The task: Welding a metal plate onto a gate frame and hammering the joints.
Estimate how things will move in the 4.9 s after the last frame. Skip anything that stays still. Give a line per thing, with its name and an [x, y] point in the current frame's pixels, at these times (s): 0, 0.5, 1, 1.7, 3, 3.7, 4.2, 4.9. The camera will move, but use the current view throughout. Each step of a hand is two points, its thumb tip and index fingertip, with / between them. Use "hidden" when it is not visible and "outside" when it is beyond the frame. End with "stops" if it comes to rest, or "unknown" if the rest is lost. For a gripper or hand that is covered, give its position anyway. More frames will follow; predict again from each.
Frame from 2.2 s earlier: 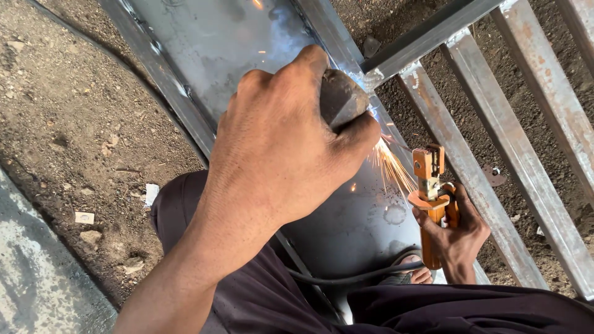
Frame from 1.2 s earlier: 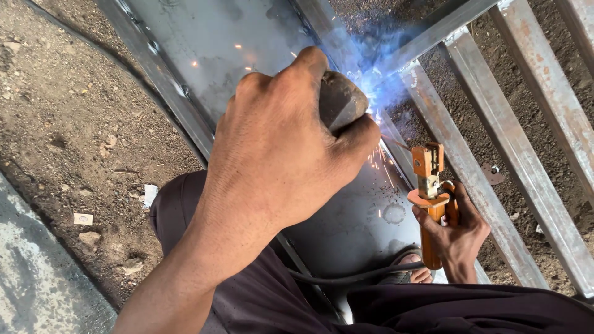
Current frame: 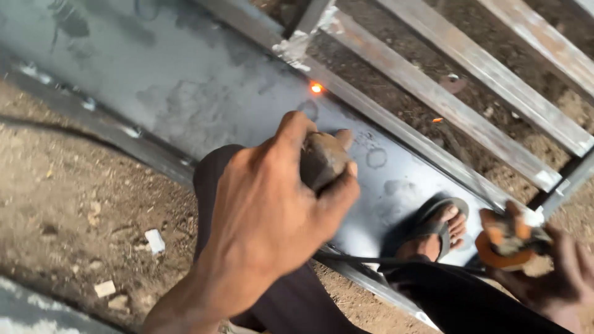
hammer with dark steel head: [323, 161] [368, 143] [379, 131] [366, 133] [359, 130] [361, 131] [355, 132] [347, 133]
orange welding electrode holder with rod and cable: [509, 245] [435, 186] [422, 169] [419, 164] [425, 169] stops
left hand: [347, 169]/[319, 147] [390, 142]/[348, 125] [408, 135]/[369, 117] [396, 139]/[357, 124] [387, 132]/[344, 115] [392, 133]/[349, 111] [385, 134]/[342, 116] [374, 137]/[331, 121]
right hand: [475, 250]/[520, 224] [430, 200]/[456, 161] [419, 183]/[445, 146] [416, 175]/[439, 143] [418, 180]/[448, 148] [420, 181]/[447, 149] [418, 182]/[446, 149] [418, 180]/[441, 150]

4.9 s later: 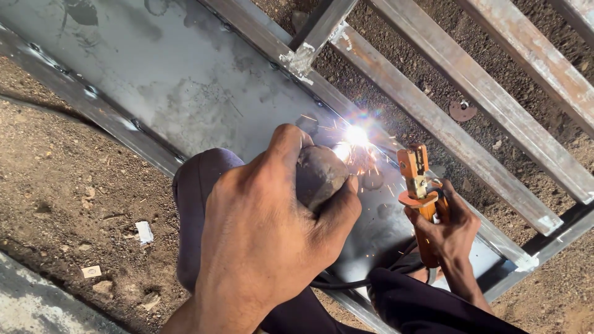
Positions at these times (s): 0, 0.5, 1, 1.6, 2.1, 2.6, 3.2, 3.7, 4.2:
hammer with dark steel head: [321, 175] [332, 176] [347, 150] [379, 154] [363, 158] [361, 156] [360, 153] [357, 155] [354, 171]
orange welding electrode holder with rod and cable: [420, 198] [439, 218] [459, 275] [408, 226] [404, 222] [400, 223] [403, 224] [405, 223] [462, 314]
left hand: [347, 184]/[307, 160] [366, 189]/[324, 154] [379, 162]/[351, 154] [402, 171]/[368, 155] [389, 177]/[355, 160] [381, 178]/[349, 162] [389, 178]/[346, 144] [377, 178]/[344, 156] [387, 185]/[351, 180]
right hand: [410, 208]/[438, 180] [428, 227]/[461, 200] [488, 298]/[502, 281] [412, 243]/[424, 214] [411, 239]/[417, 215] [407, 239]/[413, 215] [409, 241]/[416, 214] [411, 241]/[419, 214] [481, 328]/[500, 306]

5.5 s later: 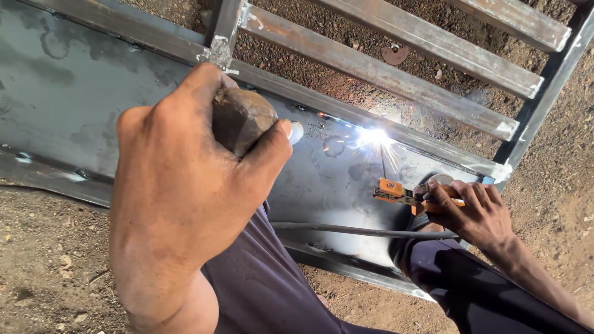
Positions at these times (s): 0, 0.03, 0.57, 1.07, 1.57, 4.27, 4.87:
hammer with dark steel head: [243, 119] [242, 119] [249, 122] [250, 122] [251, 120] hidden [534, 258]
orange welding electrode holder with rod and cable: [416, 198] [416, 198] [415, 196] [415, 196] [415, 195] [491, 205] [479, 198]
right hand: [439, 217]/[434, 184] [437, 217]/[435, 184] [437, 220]/[433, 183] [435, 219]/[433, 183] [437, 218]/[432, 181] [499, 213]/[503, 189] [486, 208]/[489, 184]

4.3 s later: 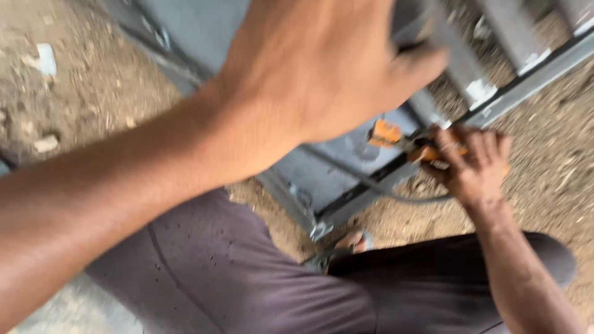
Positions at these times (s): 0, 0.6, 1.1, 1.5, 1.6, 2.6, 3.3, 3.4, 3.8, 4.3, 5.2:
orange welding electrode holder with rod and cable: [418, 148] [412, 143] [413, 147] [412, 146] [410, 145] [410, 144] [416, 168] [423, 189] [429, 197] [431, 194] [433, 193]
right hand: [422, 166]/[437, 129] [415, 163]/[428, 123] [414, 160]/[421, 130] [414, 162]/[420, 132] [413, 160]/[421, 129] [413, 163]/[422, 126] [423, 185]/[438, 154] [430, 205]/[447, 176] [434, 216]/[454, 183] stops

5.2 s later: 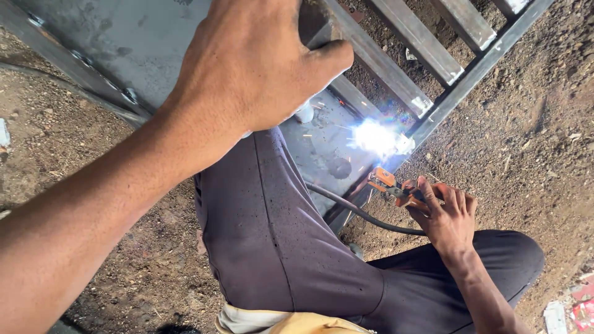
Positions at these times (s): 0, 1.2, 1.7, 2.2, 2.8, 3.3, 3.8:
hammer with dark steel head: [317, 24] [322, 112] [296, 33] [282, 24] [293, 24] [301, 24] [306, 24]
orange welding electrode holder with rod and cable: [405, 194] [386, 138] [383, 131] stops
left hand: [340, 48]/[323, 1] [326, 91]/[303, 99] [327, 47]/outside [309, 40]/[275, 1] [315, 46]/outside [324, 51]/outside [330, 49]/outside
right hand: [410, 211]/[420, 179] [383, 143]/[401, 127] [380, 142]/[398, 129] [373, 142]/[399, 124] [375, 141]/[391, 126] [373, 142]/[389, 129] [373, 141]/[390, 132]

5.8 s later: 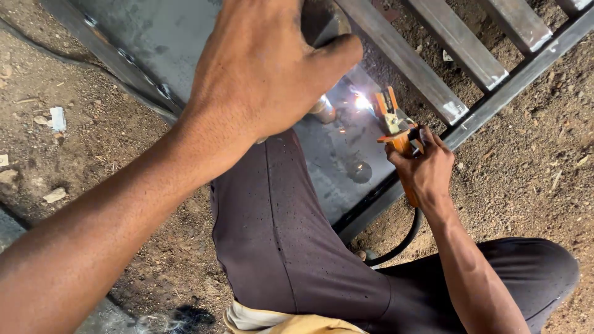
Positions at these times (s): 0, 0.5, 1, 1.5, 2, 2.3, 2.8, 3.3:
hammer with dark steel head: [324, 24] [356, 136] [413, 145] [410, 77] [394, 73] [402, 69] [407, 70] [408, 76]
orange welding electrode holder with rod and cable: [397, 136] [453, 154] [439, 176] [430, 172] stops
left hand: [352, 43]/outside [394, 76]/[376, 84] [443, 110]/[421, 122] [430, 72]/[415, 51] [419, 82]/[390, 62] [423, 81]/[391, 48] [432, 85]/[390, 63] [430, 90]/[390, 54]
right hand: [391, 149]/[414, 131] [448, 171]/[468, 155] [438, 181]/[450, 167] [427, 177]/[446, 162] [416, 177]/[440, 161] stops

